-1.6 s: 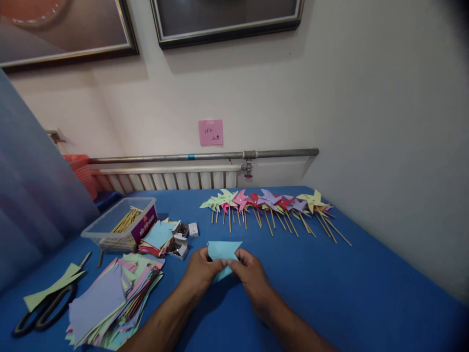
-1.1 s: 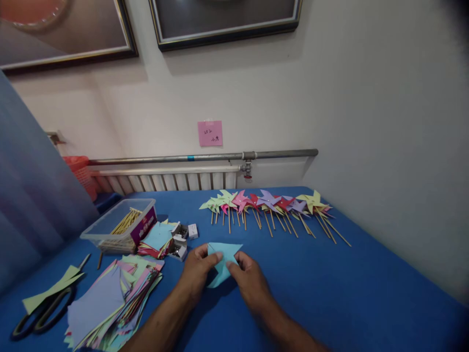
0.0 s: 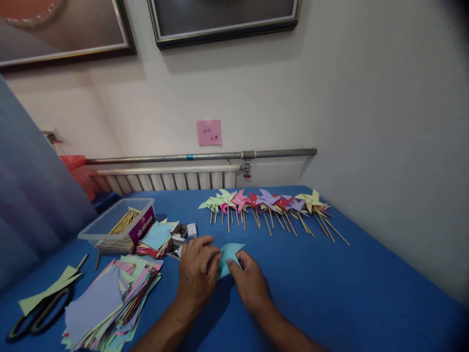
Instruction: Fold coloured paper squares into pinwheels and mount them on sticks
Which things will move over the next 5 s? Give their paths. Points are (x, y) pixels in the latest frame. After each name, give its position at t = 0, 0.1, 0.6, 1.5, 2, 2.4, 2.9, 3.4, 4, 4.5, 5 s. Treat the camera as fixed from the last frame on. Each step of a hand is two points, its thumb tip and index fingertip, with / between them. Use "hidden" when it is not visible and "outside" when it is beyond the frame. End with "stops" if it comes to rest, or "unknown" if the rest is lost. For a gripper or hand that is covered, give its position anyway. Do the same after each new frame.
left hand: (214, 250)/(219, 252) (217, 252)/(223, 253) (221, 257)/(230, 257) (210, 245)/(214, 241) (227, 259)/(220, 249) (225, 261)/(219, 251) (227, 261)/(220, 251) (171, 233)/(173, 241) (173, 247)/(176, 250) (169, 245)/(172, 251) (174, 238)/(177, 241)

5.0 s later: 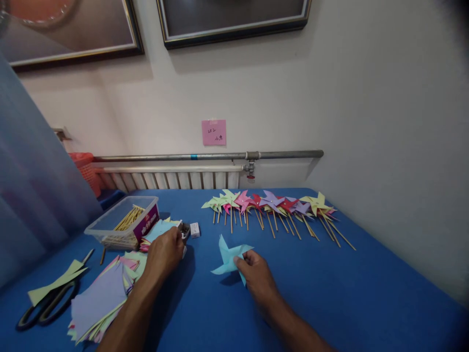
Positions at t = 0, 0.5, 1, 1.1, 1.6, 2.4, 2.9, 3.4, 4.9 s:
left hand: (177, 237)/(180, 240) (206, 264)/(211, 269) (204, 266)/(211, 268) (204, 265)/(210, 267) (198, 262)/(203, 265) (222, 255)/(225, 260) stops
right hand: (233, 256)/(235, 262) (233, 255)/(235, 261) (233, 255)/(235, 261) (233, 255)/(235, 261) (233, 255)/(235, 261) (233, 250)/(235, 257) (229, 252)/(230, 258) (228, 253)/(225, 254) (227, 257)/(226, 257)

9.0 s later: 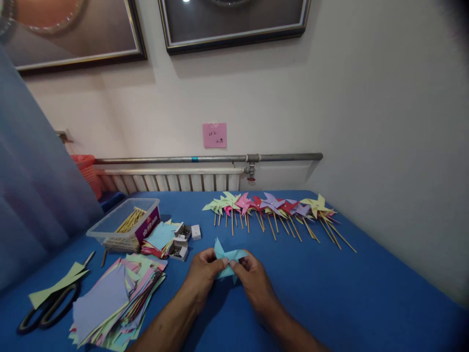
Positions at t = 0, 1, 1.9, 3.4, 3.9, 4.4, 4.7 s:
light blue paper pinwheel: (229, 260) (228, 262) (229, 262) (230, 263) (230, 262) (237, 257) (240, 254)
small metal thumbtack: (226, 261) (226, 261) hidden (231, 263) (231, 262) (238, 256) (241, 254)
right hand: (226, 258)/(229, 261) (229, 253)/(230, 259) (225, 258)/(227, 259) (228, 257)/(232, 261) (228, 257)/(232, 261) (235, 253)/(237, 256) (239, 249)/(242, 255)

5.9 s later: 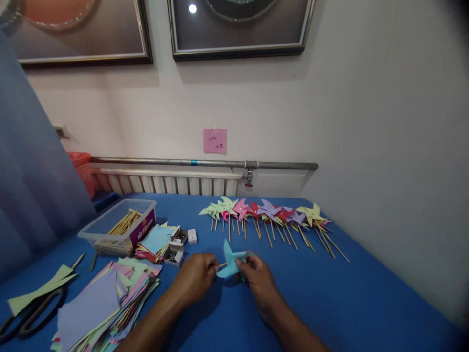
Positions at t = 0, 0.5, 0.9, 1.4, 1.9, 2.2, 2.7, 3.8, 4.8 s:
light blue paper pinwheel: (232, 261) (233, 261) (233, 262) (234, 263) (233, 262) (233, 262) (235, 262) (230, 246) (223, 234)
small metal thumbtack: hidden hidden hidden hidden hidden hidden hidden (230, 245) (223, 233)
left hand: (213, 268)/(216, 277) (213, 269)/(217, 277) (214, 270)/(218, 278) (214, 270)/(218, 278) (213, 271)/(218, 277) (214, 272)/(219, 278) (216, 275)/(221, 281) (221, 264)/(217, 269) (228, 257)/(220, 265)
right hand: (233, 258)/(236, 261) (233, 257)/(236, 260) (234, 257)/(236, 261) (235, 258)/(236, 261) (235, 258)/(236, 260) (235, 257)/(236, 259) (238, 259)/(238, 260) (244, 246)/(245, 250) (215, 284)/(220, 294)

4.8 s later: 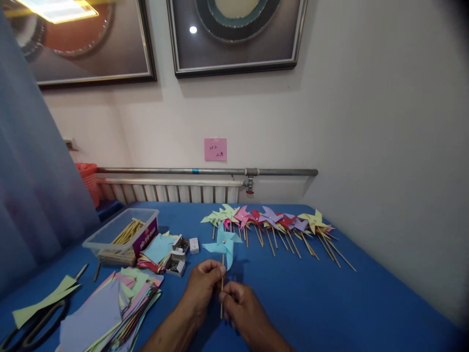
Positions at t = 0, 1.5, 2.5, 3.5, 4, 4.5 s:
light blue paper pinwheel: (224, 242) (225, 241) (224, 250) (225, 252) (236, 240) (243, 234)
small metal thumbtack: (224, 242) (225, 240) (224, 250) (225, 252) (236, 240) (243, 233)
thin wooden stick: (222, 280) (225, 276) (225, 275) (225, 275) (232, 268) (237, 262)
right hand: (217, 294)/(222, 304) (221, 293)/(227, 300) (224, 294)/(227, 300) (225, 293)/(226, 301) (226, 282)/(230, 295) (228, 271)/(234, 285)

